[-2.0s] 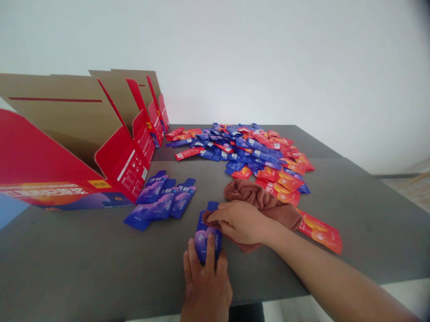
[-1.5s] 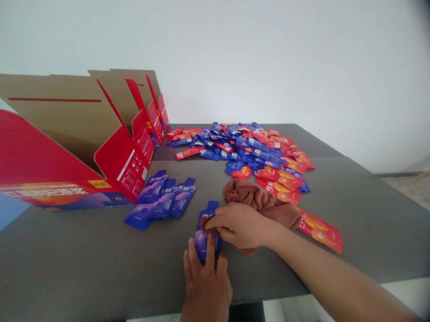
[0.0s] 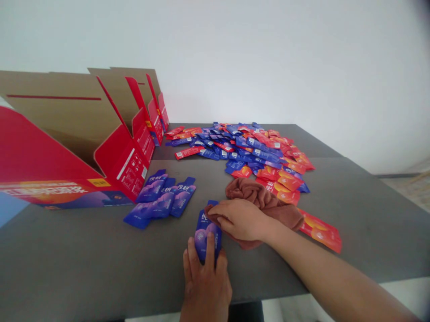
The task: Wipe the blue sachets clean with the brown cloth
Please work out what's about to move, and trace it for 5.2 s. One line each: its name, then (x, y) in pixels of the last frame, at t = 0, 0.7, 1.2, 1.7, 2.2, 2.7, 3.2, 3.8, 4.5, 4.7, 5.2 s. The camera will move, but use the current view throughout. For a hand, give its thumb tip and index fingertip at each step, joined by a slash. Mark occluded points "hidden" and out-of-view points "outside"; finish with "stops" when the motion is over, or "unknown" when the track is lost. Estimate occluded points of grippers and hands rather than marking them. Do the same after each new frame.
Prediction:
right hand: (219, 220)/(209, 217) (218, 223)/(209, 223) (218, 231)/(207, 231) (218, 228)/(209, 229) (218, 226)/(209, 226) (217, 228)/(208, 227) (218, 232)/(206, 232) (219, 232)/(206, 234) (218, 231)/(207, 232) (217, 223)/(211, 224) (218, 229)/(207, 229)

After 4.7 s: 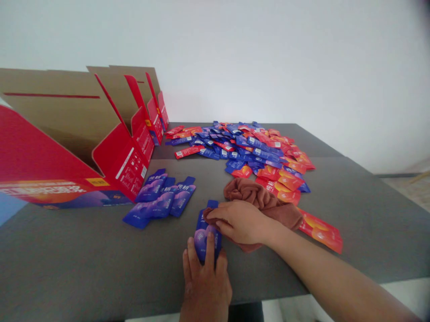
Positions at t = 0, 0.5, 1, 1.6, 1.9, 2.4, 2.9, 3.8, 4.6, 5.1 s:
right hand: (217, 223)/(211, 223) (218, 229)/(207, 229) (217, 226)/(209, 226) (217, 222)/(212, 223) (217, 231)/(208, 231) (217, 221)/(211, 221) (218, 232)/(207, 234) (217, 226)/(208, 225) (218, 221)/(211, 220) (218, 232)/(206, 232)

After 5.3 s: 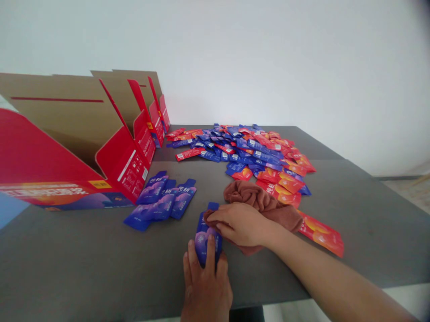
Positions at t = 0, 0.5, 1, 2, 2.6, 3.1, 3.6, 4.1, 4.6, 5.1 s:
right hand: (217, 226)/(210, 226) (218, 234)/(208, 235) (218, 233)/(210, 235) (218, 224)/(213, 225) (222, 224)/(211, 224) (221, 227)/(210, 228) (220, 230)/(210, 232) (220, 225)/(209, 225) (219, 231)/(208, 234) (221, 228)/(210, 230)

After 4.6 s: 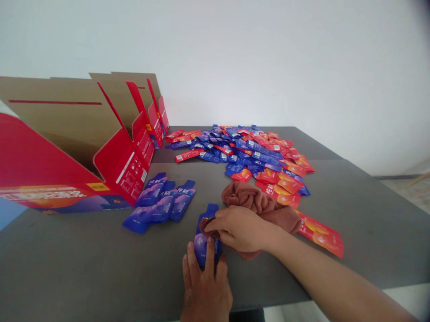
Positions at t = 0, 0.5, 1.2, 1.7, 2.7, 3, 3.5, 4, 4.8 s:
right hand: (219, 233)/(208, 236) (220, 230)/(209, 232) (221, 229)/(210, 231) (219, 225)/(210, 225) (219, 238)/(204, 242) (219, 226)/(207, 224) (218, 234)/(205, 235) (219, 235)/(205, 236) (219, 237)/(206, 241)

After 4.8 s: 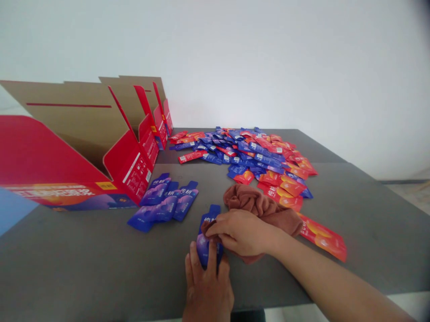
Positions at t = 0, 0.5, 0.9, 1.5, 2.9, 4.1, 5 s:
right hand: (221, 237)/(209, 241) (222, 226)/(211, 225) (221, 233)/(209, 235) (220, 236)/(210, 238) (220, 228)/(211, 229) (221, 227)/(210, 226) (221, 223)/(211, 223)

